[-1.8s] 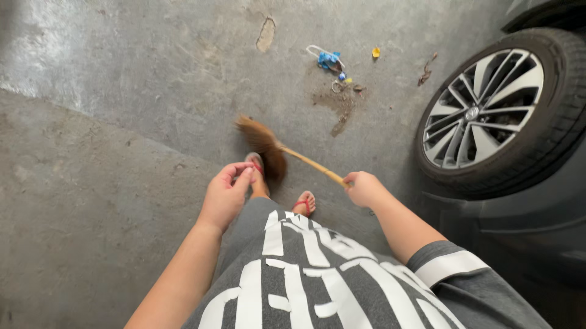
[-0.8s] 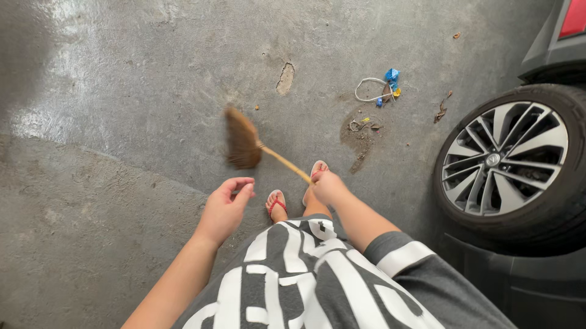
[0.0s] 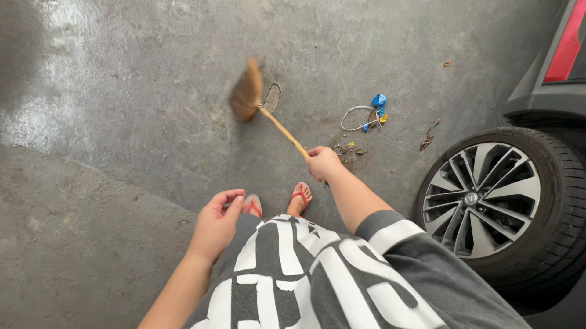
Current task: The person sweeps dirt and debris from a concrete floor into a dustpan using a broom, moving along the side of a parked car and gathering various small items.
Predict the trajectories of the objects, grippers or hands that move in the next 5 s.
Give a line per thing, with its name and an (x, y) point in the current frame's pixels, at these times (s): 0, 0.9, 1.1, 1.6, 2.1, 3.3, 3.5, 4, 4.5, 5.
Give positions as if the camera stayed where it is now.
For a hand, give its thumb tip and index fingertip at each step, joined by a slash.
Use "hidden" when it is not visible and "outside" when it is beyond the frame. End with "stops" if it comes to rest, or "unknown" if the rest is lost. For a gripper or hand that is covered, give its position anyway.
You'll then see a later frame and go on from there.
grass broom with bamboo handle: (261, 109) (259, 124) (294, 133) (296, 151) (342, 129) (321, 201) (334, 167) (392, 86) (394, 125) (379, 106)
crumpled blue wrapper: (378, 101) (378, 101) (378, 101) (378, 101) (378, 101) (378, 101) (378, 101) (396, 65) (420, 33) (420, 33)
white cord loop: (358, 118) (358, 118) (358, 118) (358, 118) (358, 118) (358, 118) (358, 118) (382, 68) (407, 52) (407, 52)
left hand: (241, 201)/(245, 196) (217, 169)/(222, 166) (216, 171)/(222, 168) (216, 172)/(222, 169) (220, 169)/(226, 164) (250, 129)/(254, 131) (237, 127)/(241, 129) (268, 147)/(269, 146) (331, 171)/(330, 169) (319, 149)/(318, 147)
right hand: (307, 161)/(307, 158) (297, 174)/(297, 172) (335, 193)/(335, 190) (353, 220)/(352, 213) (388, 224)/(393, 218) (315, 233)/(317, 241) (331, 191)/(333, 195) (384, 137)/(379, 137) (430, 201)/(422, 200) (437, 188)/(424, 185)

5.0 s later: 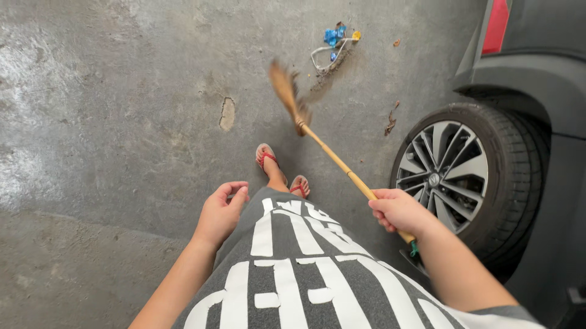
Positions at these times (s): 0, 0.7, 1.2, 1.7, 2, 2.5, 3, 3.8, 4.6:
grass broom with bamboo handle: (305, 127) (353, 43) (323, 66) (354, 34) (364, 53) (421, 141) (407, 74) (397, 79) (417, 89)
crumpled blue wrapper: (332, 37) outside (367, 8) stops
white cord loop: (325, 58) (325, 58) (325, 58) (353, 29) (342, 33) stops
dry brown twisted leaf: (391, 121) (391, 121) (391, 121) (391, 121) (391, 121) (377, 142) hidden hidden hidden
left hand: (245, 190)/(247, 185) (218, 135)/(223, 134) (255, 115)/(260, 115) (261, 133)/(262, 133) (273, 118)/(274, 117) (371, 81)/(367, 81) (363, 76)/(359, 78) (348, 15)/(345, 23) outside
right hand: (371, 202)/(362, 198) (386, 98)/(386, 92) (401, 118)/(393, 111) (395, 76)/(393, 71) (440, 129)/(434, 119) (446, 221)/(441, 218) (416, 136)/(414, 133) (398, 140)/(398, 139) (401, 116)/(400, 115)

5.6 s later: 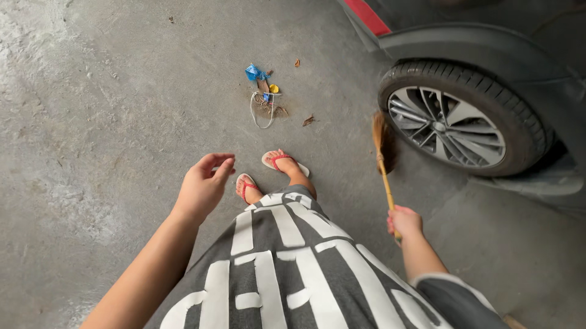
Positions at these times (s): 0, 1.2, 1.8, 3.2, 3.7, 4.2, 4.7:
grass broom with bamboo handle: (381, 162) (364, 70) (285, 64) (313, 162) (215, 79) (217, 64) (293, 80)
crumpled blue wrapper: (254, 72) (254, 72) (254, 72) (254, 72) (224, 66) (187, 45) (187, 45)
small yellow scrap: (274, 89) (274, 89) (274, 89) (274, 89) (241, 55) (205, 25) (205, 25)
left hand: (231, 162)/(234, 157) (188, 182)/(193, 178) (203, 150)/(208, 148) (130, 160)/(141, 157) (87, 192)/(101, 187) (94, 164)/(106, 161) (121, 82)/(131, 83)
right hand: (390, 211)/(391, 206) (364, 103)/(365, 102) (358, 130)/(355, 120) (331, 217)/(329, 224) (254, 135)/(254, 140) (284, 155)/(285, 150) (349, 175)/(349, 168)

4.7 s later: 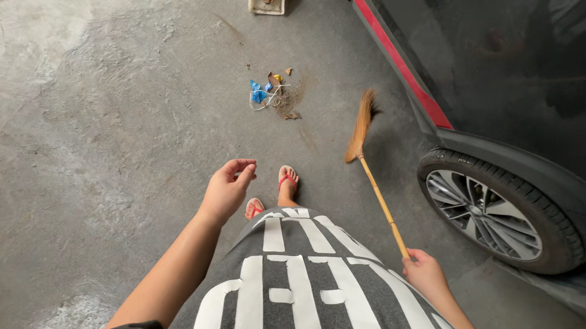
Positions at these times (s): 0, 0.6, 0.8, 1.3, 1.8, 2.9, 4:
grass broom with bamboo handle: (362, 158) (318, 114) (339, 134) (301, 118) (292, 76) (284, 56) (298, 26)
left hand: (254, 168)/(255, 165) (245, 153)/(248, 151) (234, 141)/(238, 140) (195, 123)/(200, 123) (179, 98)/(186, 98) (282, 89)/(281, 90) (311, 103)/(306, 103)
right hand: (403, 259)/(402, 250) (377, 195)/(371, 193) (401, 235)/(402, 229) (329, 172)/(328, 173) (347, 167)/(347, 164) (403, 55)/(394, 53) (395, 34)/(382, 30)

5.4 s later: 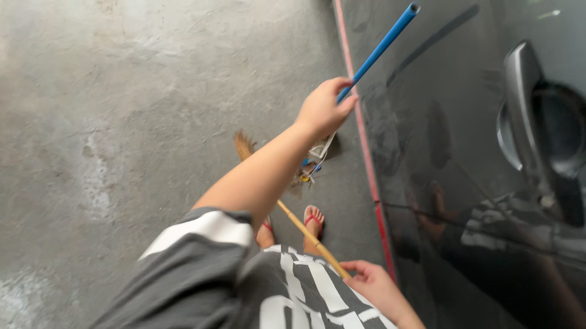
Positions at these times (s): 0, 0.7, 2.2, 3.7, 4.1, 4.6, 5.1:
grass broom with bamboo handle: (282, 206) (323, 191) (337, 211) (289, 208) (300, 190) (281, 226) (296, 181)
white dustpan with blue handle: (322, 146) (313, 131) (257, 210) (266, 200) (269, 206) (268, 209) (263, 214)
crumpled blue wrapper: (305, 163) (305, 163) (305, 163) (255, 197) (255, 200) (249, 209) (246, 214)
white cord loop: (318, 162) (318, 162) (318, 162) (265, 202) hidden hidden hidden
small yellow scrap: (305, 179) (305, 179) (305, 179) (282, 205) (277, 208) (268, 211) (261, 222)
left hand: (354, 98)/(348, 81) (351, 35)/(345, 34) (210, 254)/(211, 266) (219, 228)/(233, 241) (226, 238)/(238, 246) (222, 242)/(235, 252) (221, 253)/(232, 265)
right hand: (343, 278)/(336, 267) (409, 289)/(403, 276) (381, 248)/(379, 243) (389, 255)/(379, 243) (357, 229)/(353, 223) (391, 255)/(380, 245) (353, 219)/(349, 211)

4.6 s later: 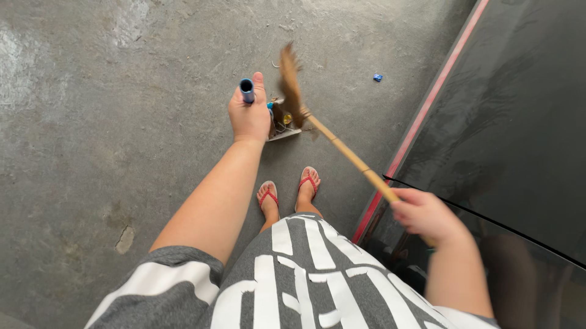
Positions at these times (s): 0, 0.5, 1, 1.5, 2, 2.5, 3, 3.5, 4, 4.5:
grass broom with bamboo handle: (309, 117) (342, 98) (283, 132) (387, 57) (333, 117) (304, 77) (220, 72) (286, 96) (303, 63) (307, 122)
white dustpan with blue handle: (281, 124) (276, 121) (278, 123) (266, 120) (266, 118) (243, 120) (226, 132) (223, 139) (230, 131) (234, 134)
crumpled blue wrapper: (270, 106) (264, 107) (258, 107) (253, 108) (252, 109) (231, 110) (215, 122) (214, 129) (219, 121) (220, 126)
white cord loop: hidden hidden hidden (262, 125) (261, 126) (244, 126) (226, 136) (224, 144) (231, 134) (231, 138)
left hand: (258, 77)/(261, 99) (255, 82)/(254, 104) (259, 87)/(261, 97) (237, 85)/(242, 104) (236, 86)/(240, 109) (192, 105)/(203, 130) (180, 135)/(193, 158) (178, 146)/(191, 170) (193, 126)/(205, 147) (200, 114)/(207, 138)
right hand: (393, 204)/(385, 194) (368, 166)/(367, 158) (349, 205)/(343, 197) (421, 156)/(421, 146) (370, 174)/(369, 169) (384, 154)/(382, 141) (288, 111)/(285, 106) (367, 138)/(360, 129) (355, 113)/(352, 103) (397, 193)/(393, 182)

